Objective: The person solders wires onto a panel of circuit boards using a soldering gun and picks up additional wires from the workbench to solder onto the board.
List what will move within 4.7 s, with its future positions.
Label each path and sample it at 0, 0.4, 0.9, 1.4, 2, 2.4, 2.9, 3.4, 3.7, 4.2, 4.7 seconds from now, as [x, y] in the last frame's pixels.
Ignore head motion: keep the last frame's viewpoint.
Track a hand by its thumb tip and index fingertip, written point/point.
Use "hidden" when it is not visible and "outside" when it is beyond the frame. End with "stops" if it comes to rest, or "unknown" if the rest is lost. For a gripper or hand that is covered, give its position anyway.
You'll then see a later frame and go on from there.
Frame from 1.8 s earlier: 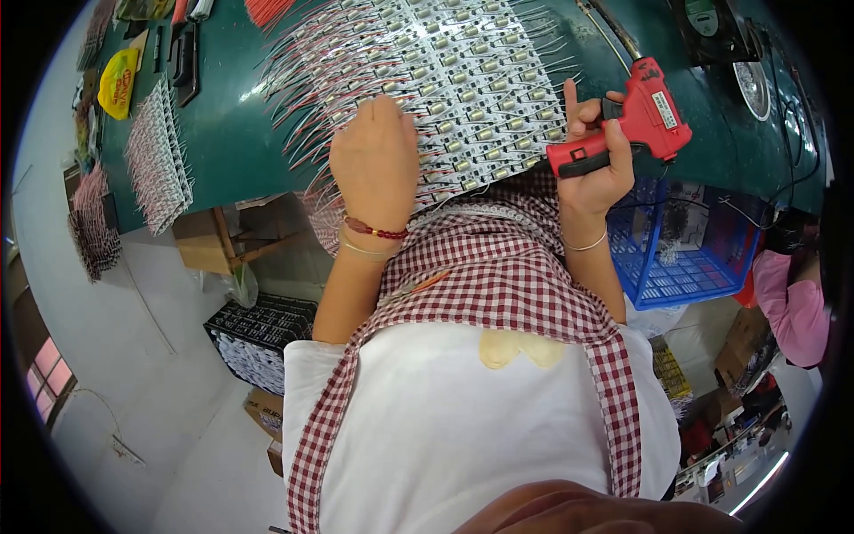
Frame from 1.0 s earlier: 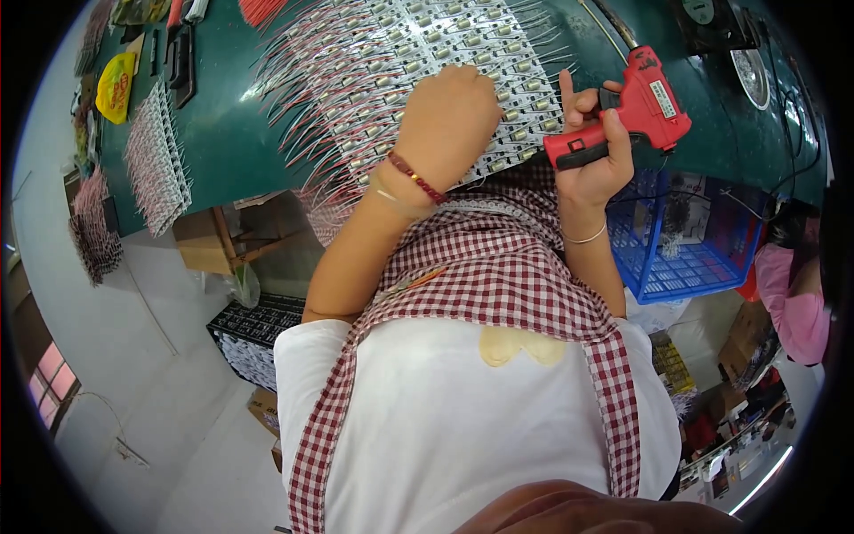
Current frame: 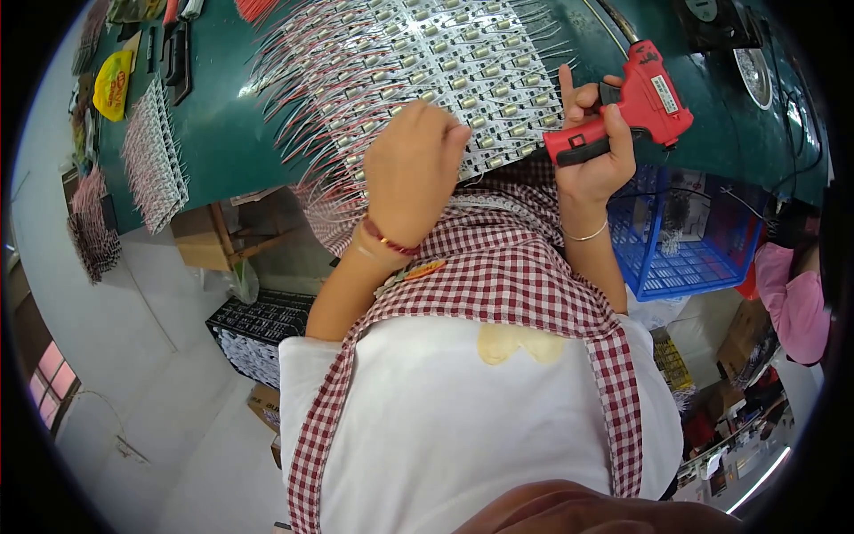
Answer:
red soldering gun: [650, 97] [648, 93] [648, 92] [648, 90] [647, 94] [641, 98] [696, 107] [727, 122] [735, 129] stops
left hand: [465, 135]/[451, 137] [466, 140]/[453, 138] [443, 159]/[434, 166] [481, 179]/[473, 164] [462, 173]/[448, 173] [463, 164]/[448, 168] outside outside outside outside outside
right hand: [616, 109]/[612, 76] [616, 107]/[611, 77] [615, 106]/[612, 76] [614, 101]/[611, 70] [610, 103]/[608, 76] [604, 105]/[603, 79] [660, 113]/[656, 81] [697, 127]/[692, 91] [700, 133]/[697, 93] [703, 137]/[702, 98] [696, 141]/[697, 101]

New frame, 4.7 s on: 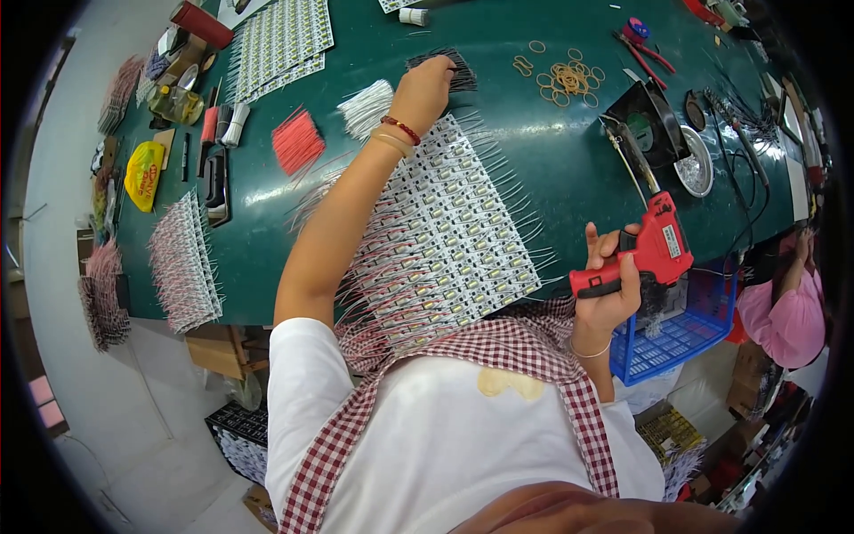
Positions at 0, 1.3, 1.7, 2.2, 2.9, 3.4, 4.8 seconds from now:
red soldering gun: [659, 240] [663, 230] [637, 190] [611, 192] [579, 208] [574, 219] [540, 225]
small bunch of black wires: [452, 71] [536, 153] [568, 216] [563, 232] [534, 228] [525, 242] [492, 253]
left hand: [452, 76]/[452, 73] [535, 154]/[545, 156] [560, 217]/[561, 219] [558, 233]/[555, 237] [536, 231]/[533, 235] [518, 246]/[517, 244] [477, 258]/[480, 251]
right hand: [631, 256]/[632, 225] [635, 246]/[638, 217] [598, 212]/[609, 185] [582, 212]/[579, 193] [542, 234]/[561, 211] [534, 248]/[549, 231] [496, 259]/[513, 241]

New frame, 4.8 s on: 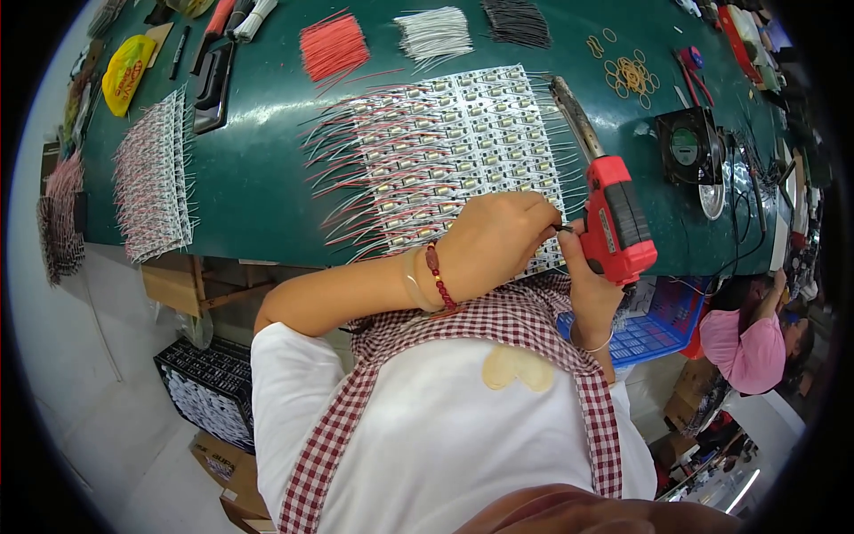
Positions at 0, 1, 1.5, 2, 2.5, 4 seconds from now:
red soldering gun: [612, 214] [789, 346] [771, 344] [756, 341] [667, 166] [559, 135]
small bunch of black wires: [559, 228] [442, 164] [389, 91] [359, 90] [439, 80] [449, 87]
left hand: [544, 230]/[549, 223] [431, 159]/[436, 154] [382, 91]/[385, 81] [357, 91]/[359, 84] [423, 78]/[429, 73] [431, 89]/[446, 82]
right hand: [561, 235]/[581, 221] [809, 317]/[804, 291] unknown

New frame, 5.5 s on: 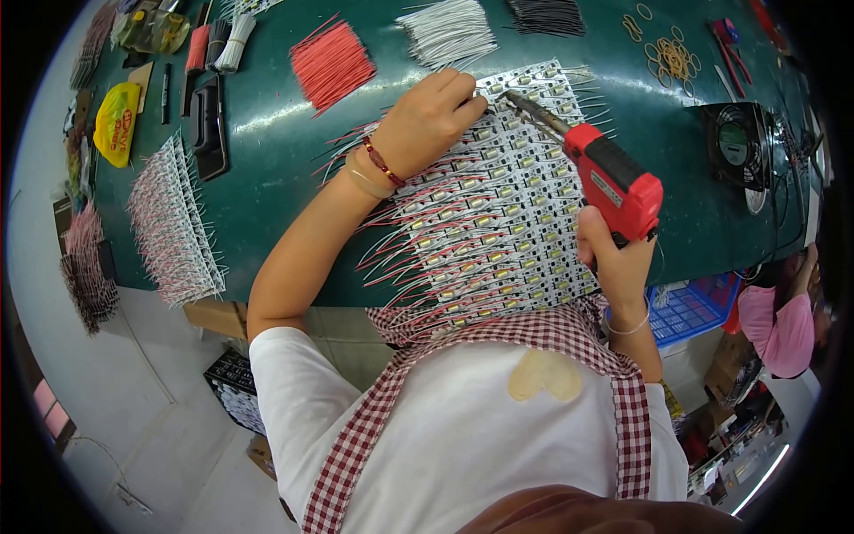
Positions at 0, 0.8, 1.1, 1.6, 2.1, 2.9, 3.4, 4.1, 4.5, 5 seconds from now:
red soldering gun: [608, 179] [620, 199] [615, 200] [618, 205] [629, 217] [618, 203] [632, 207] [625, 226] [615, 230] [616, 231]
small bunch of black wires: hidden [492, 121] [493, 124] [491, 123] [491, 120] [492, 123] [494, 127] [504, 141] stops
right hand: [578, 211]/[585, 214] [595, 230]/[593, 241] [585, 234]/[587, 234] [586, 239]/[589, 237] [594, 248]/[599, 244] [596, 227]/[591, 253] [597, 236]/[598, 241] [598, 254]/[597, 258] [585, 261]/[588, 257] [584, 263]/[590, 254]

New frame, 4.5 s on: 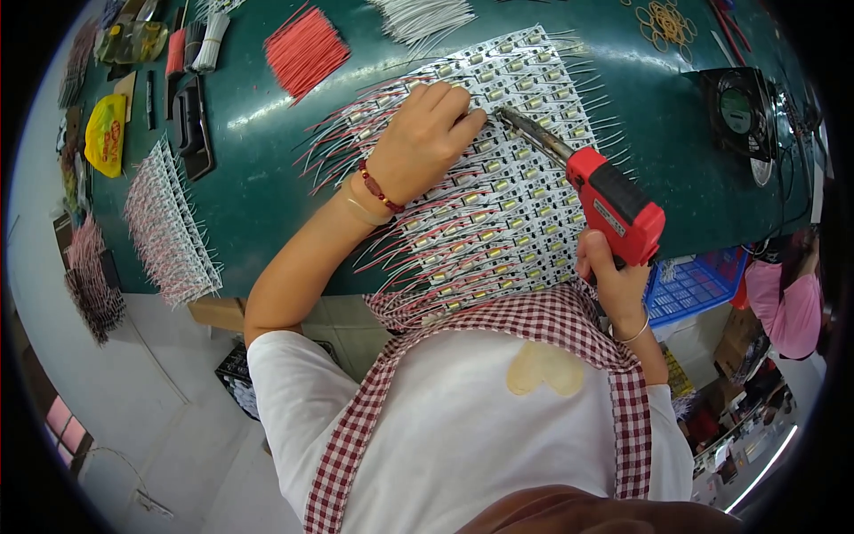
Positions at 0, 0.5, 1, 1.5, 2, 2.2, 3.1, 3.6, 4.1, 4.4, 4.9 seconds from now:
red soldering gun: [611, 202] [612, 203] [630, 211] [619, 228] [627, 233] [634, 238] [616, 247] [615, 251] [622, 253] stops
small bunch of black wires: [484, 115] [485, 115] [486, 116] [493, 133] [494, 133] [494, 134] [505, 151] stops
left hand: [463, 132]/[475, 118] [459, 129]/[479, 115] [463, 127]/[480, 115] [467, 148]/[492, 133] [470, 146]/[490, 134] [471, 143]/[488, 135] [477, 165]/[502, 152] stops
right hand: [580, 235]/[583, 231] [579, 238]/[586, 228] [598, 242]/[596, 232] [588, 257]/[592, 237] [599, 258]/[591, 264] [609, 262]/[596, 262] [592, 274]/[587, 267] [590, 275]/[585, 274] [589, 278]/[587, 273] [588, 275]/[589, 269] [584, 273]/[589, 254]

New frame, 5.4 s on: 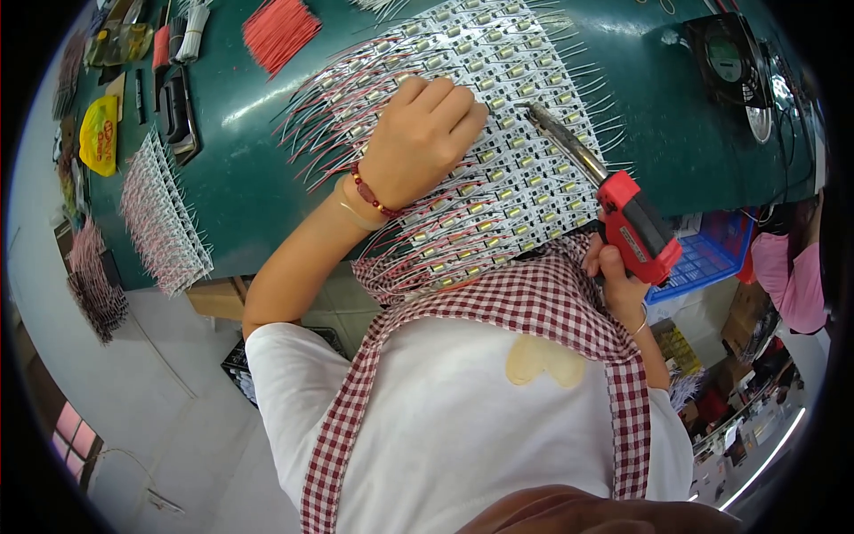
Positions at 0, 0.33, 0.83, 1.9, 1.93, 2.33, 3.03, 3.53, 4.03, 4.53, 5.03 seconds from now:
red soldering gun: [635, 226] [615, 226] [613, 234] [627, 216] [632, 216] [630, 201] [639, 211] [649, 207] [807, 277] [788, 245] [627, 220]
small bunch of black wires: [488, 109] [488, 124] [487, 123] [484, 118] [484, 118] [485, 118] [485, 117] [486, 115] [482, 123] [444, 115] [492, 138]
left hand: [458, 127]/[479, 113] [463, 138]/[484, 127] [461, 136]/[481, 125] [462, 132]/[479, 122] [462, 132]/[479, 122] [462, 131]/[471, 123] [463, 131]/[469, 125] [464, 128]/[470, 121] [461, 132]/[474, 118] [424, 130]/[439, 112] [469, 145]/[484, 138]
right hand: [600, 248]/[600, 207] [578, 250]/[581, 235] [571, 256]/[576, 241] [590, 241]/[585, 225] [598, 238]/[589, 220] [614, 229]/[597, 206] [622, 239]/[603, 205] [628, 235]/[609, 201] [800, 265]/[799, 236] [774, 233]/[768, 207] [608, 249]/[596, 221]

